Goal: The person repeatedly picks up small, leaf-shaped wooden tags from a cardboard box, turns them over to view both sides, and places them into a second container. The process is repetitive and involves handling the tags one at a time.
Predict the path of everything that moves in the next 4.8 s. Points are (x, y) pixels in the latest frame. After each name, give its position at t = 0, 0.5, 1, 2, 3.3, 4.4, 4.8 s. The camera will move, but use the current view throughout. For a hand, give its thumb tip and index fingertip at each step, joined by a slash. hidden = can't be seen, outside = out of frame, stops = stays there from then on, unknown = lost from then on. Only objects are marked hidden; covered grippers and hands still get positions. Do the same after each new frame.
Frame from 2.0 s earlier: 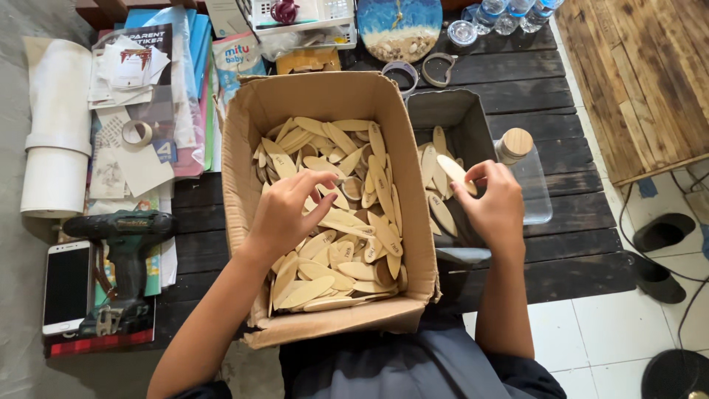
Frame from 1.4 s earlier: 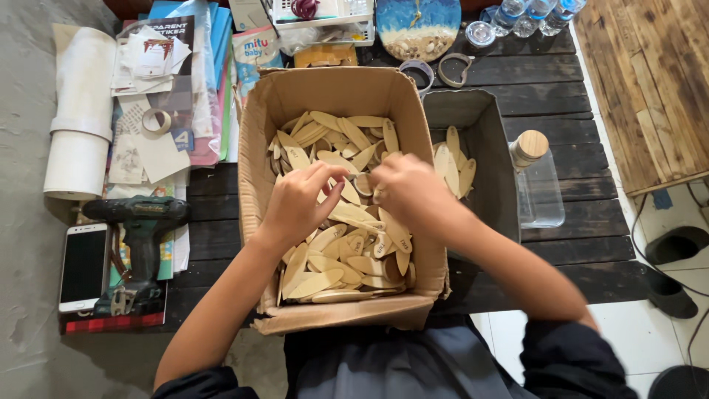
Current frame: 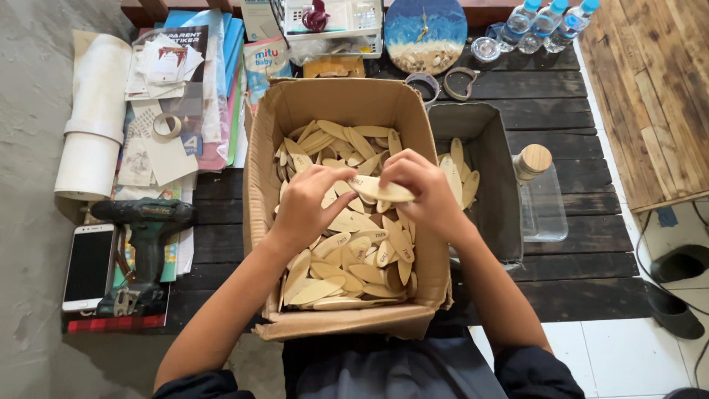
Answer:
leaf-shaped wooden tag: (380, 188) (374, 186) (368, 177) stops
left hand: (354, 192)/(355, 168) (346, 189)/(346, 181) (347, 188)/(341, 173) (341, 184)/(340, 174) (347, 193)/(349, 173) (340, 183)/(347, 174) (345, 191)/(348, 174)
right hand: (391, 195)/(378, 185) (378, 196)/(382, 178) (383, 186)/(385, 167) (386, 181)/(384, 170) (391, 179)/(386, 166) (389, 179)/(390, 171) (386, 180)/(386, 165)

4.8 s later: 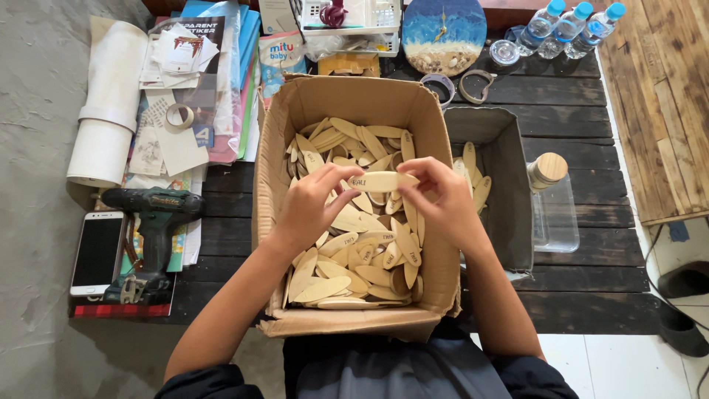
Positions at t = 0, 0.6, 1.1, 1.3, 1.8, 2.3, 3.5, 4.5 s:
leaf-shaped wooden tag: (381, 181) (492, 147) hidden hidden hidden hidden hidden hidden
right hand: (401, 182)/(402, 167) (486, 157)/(505, 146) (410, 168)/(405, 155) (396, 187)/(391, 187) (386, 190)/(386, 180) (377, 181)/(375, 171) (398, 182)/(398, 159) (391, 190)/(392, 166)

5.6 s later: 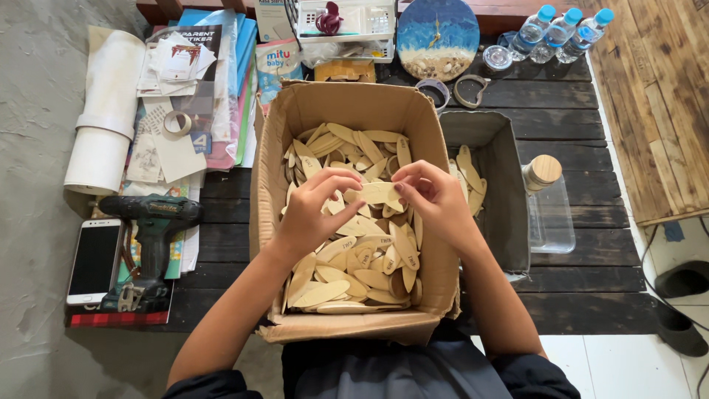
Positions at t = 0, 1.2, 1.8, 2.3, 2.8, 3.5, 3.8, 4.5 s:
leaf-shaped wooden tag: (374, 193) (373, 187) (376, 188) (372, 187) (372, 185) (436, 191) (475, 224) hidden
left hand: (361, 196)/(362, 191) (360, 197)/(354, 189) (355, 193)/(355, 190) (360, 198)/(358, 182) (359, 196)/(357, 176) (363, 211)/(360, 180) (365, 203)/(363, 182) (350, 193)/(354, 184)
right hand: (397, 186)/(393, 177) (392, 191)/(393, 179) (396, 186)/(392, 180) (397, 186)/(392, 181) (388, 196)/(389, 171) (428, 208)/(436, 182) (472, 236)/(485, 206) (389, 211)/(390, 190)

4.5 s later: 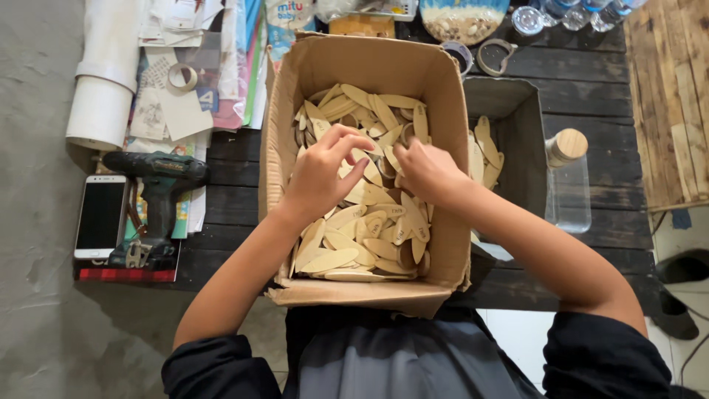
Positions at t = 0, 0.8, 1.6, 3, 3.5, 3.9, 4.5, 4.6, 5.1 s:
left hand: (365, 159)/(370, 148) (378, 177)/(368, 144) (345, 133)/(357, 124) (373, 161)/(370, 144) (372, 160)/(367, 147) (371, 160)/(367, 144) (370, 161)/(365, 148) (370, 161)/(365, 149) (370, 160)/(369, 153)
right hand: (401, 181)/(403, 159) (430, 147)/(427, 138) (415, 154)/(412, 136) (419, 155)/(416, 136) (418, 158)/(414, 139) (416, 160)/(414, 141) (411, 166)/(412, 148) stops

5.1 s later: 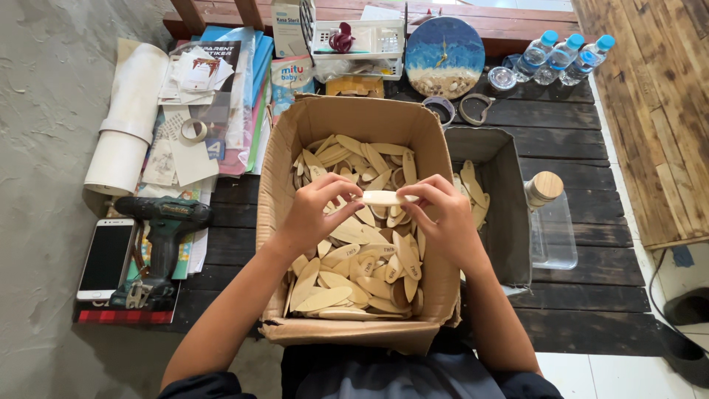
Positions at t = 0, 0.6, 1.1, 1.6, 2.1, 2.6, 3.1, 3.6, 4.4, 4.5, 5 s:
left hand: (361, 202)/(360, 196) (360, 200)/(362, 192) (357, 196)/(361, 192) (362, 209)/(360, 193) (361, 208)/(360, 192) (361, 206)/(360, 191) (361, 207)/(360, 191) (363, 201)/(362, 198) (368, 213)/(365, 199) stops

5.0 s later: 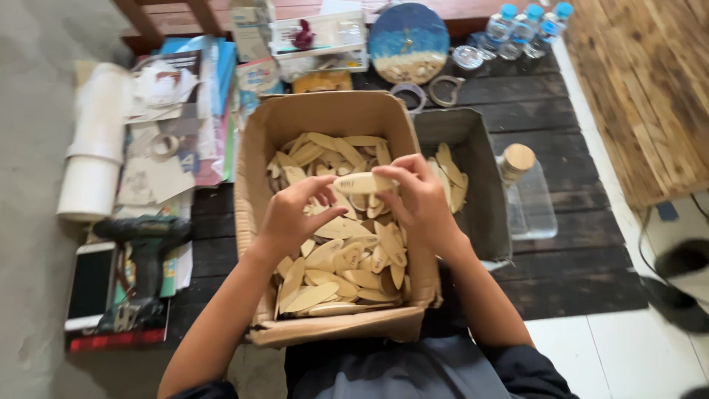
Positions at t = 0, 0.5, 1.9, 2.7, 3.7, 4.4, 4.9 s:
leaf-shaped wooden tag: (364, 183) (473, 210) hidden hidden hidden hidden hidden
left hand: (346, 209)/(341, 185) (350, 210)/(349, 193) (341, 205)/(348, 187) (339, 204)/(334, 189) (337, 206)/(332, 189) (334, 197)/(332, 196) (333, 195)/(336, 189)
right hand: (376, 194)/(375, 174) (477, 218)/(496, 200) (349, 207)/(339, 177) (374, 195)/(374, 179) (375, 195)/(374, 184) (375, 195)/(372, 191) (368, 207)/(367, 185)

